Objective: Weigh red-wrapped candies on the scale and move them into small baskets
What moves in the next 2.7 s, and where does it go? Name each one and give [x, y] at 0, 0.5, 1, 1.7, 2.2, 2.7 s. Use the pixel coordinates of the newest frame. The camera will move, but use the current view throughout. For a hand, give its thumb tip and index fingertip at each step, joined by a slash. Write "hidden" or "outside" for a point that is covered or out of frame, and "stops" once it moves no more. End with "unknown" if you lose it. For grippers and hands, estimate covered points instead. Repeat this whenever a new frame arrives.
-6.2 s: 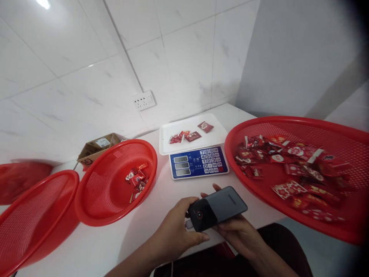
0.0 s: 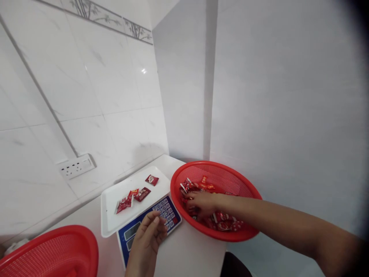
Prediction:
red candy packet with white edges: hidden hidden hidden [192, 192] [177, 203] [164, 222]
left hand: [159, 217]/[158, 213] [159, 216]/[156, 212] [162, 218]/[159, 214] [197, 211]/[188, 193] [175, 197]/[176, 193] [160, 214]/[161, 208]
right hand: [199, 220]/[186, 209] [228, 208]/[211, 192] [211, 188]/[210, 189] [203, 191]/[205, 196] [214, 177]/[212, 181] [229, 208]/[213, 197]

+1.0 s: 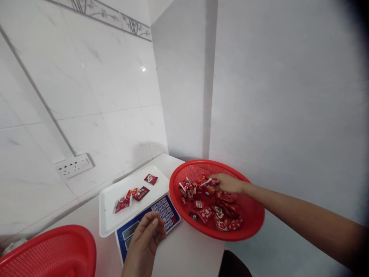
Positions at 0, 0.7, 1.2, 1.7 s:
red candy packet with white edges: hidden [191, 191] [175, 202] [163, 222]
left hand: [160, 217]/[158, 213] [196, 211]/[186, 192] [173, 196]/[174, 192] [159, 214]/[159, 207]
right hand: [210, 187]/[209, 188] [201, 190]/[204, 195] [212, 176]/[211, 179] [227, 206]/[212, 196]

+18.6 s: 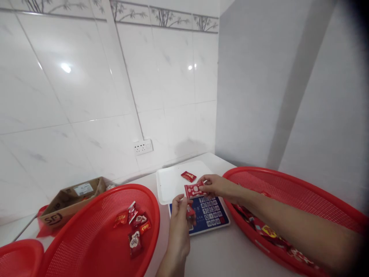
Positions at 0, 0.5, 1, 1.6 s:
red candy with white dots: [195, 190] [194, 180] stops
small red-wrapped candy: hidden [194, 210] [191, 188] [185, 176]
right hand: [196, 189]/[198, 185] [195, 204]/[193, 204] [194, 188]/[195, 188] [291, 252]/[258, 228]

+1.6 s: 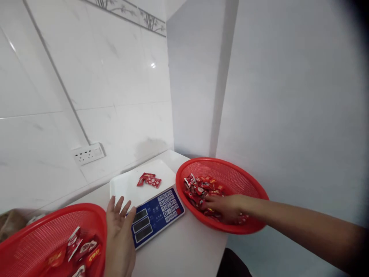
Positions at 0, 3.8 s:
right hand: [222, 220]/[203, 210] [231, 210]/[230, 214]

